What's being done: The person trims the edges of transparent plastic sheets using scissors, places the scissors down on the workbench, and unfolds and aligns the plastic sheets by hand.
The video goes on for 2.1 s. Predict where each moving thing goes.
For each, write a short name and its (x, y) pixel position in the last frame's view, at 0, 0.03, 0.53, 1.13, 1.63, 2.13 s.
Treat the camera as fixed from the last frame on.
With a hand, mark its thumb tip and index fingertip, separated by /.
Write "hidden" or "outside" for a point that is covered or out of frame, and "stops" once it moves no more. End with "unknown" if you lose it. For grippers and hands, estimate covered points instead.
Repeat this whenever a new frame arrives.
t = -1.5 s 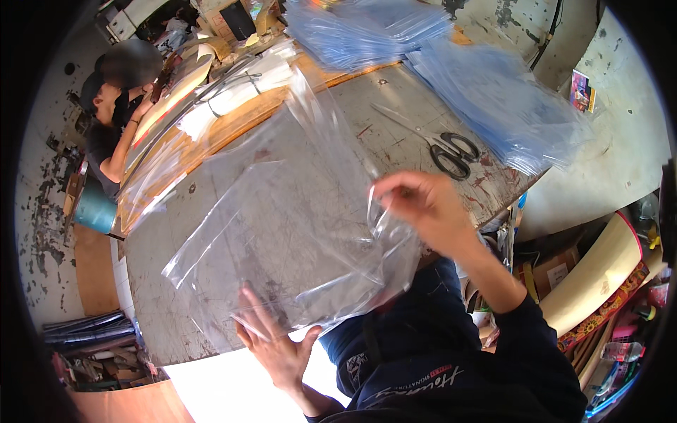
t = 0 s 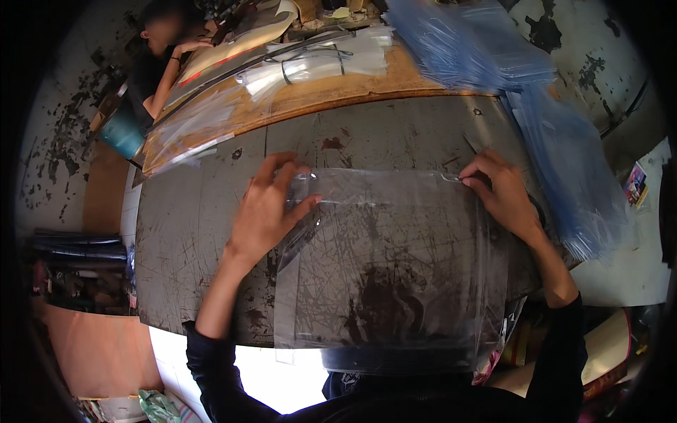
left hand: (311, 194)/(297, 163) (310, 195)/(299, 166) (305, 187)/(306, 183) (289, 179)/(295, 182) (302, 244)/(300, 225) (296, 254)/(292, 247)
right hand: (469, 181)/(468, 174) (469, 181)/(469, 175) (480, 183)/(477, 184) (476, 189)/(472, 188) (474, 227)/(461, 218) (489, 249)/(476, 244)

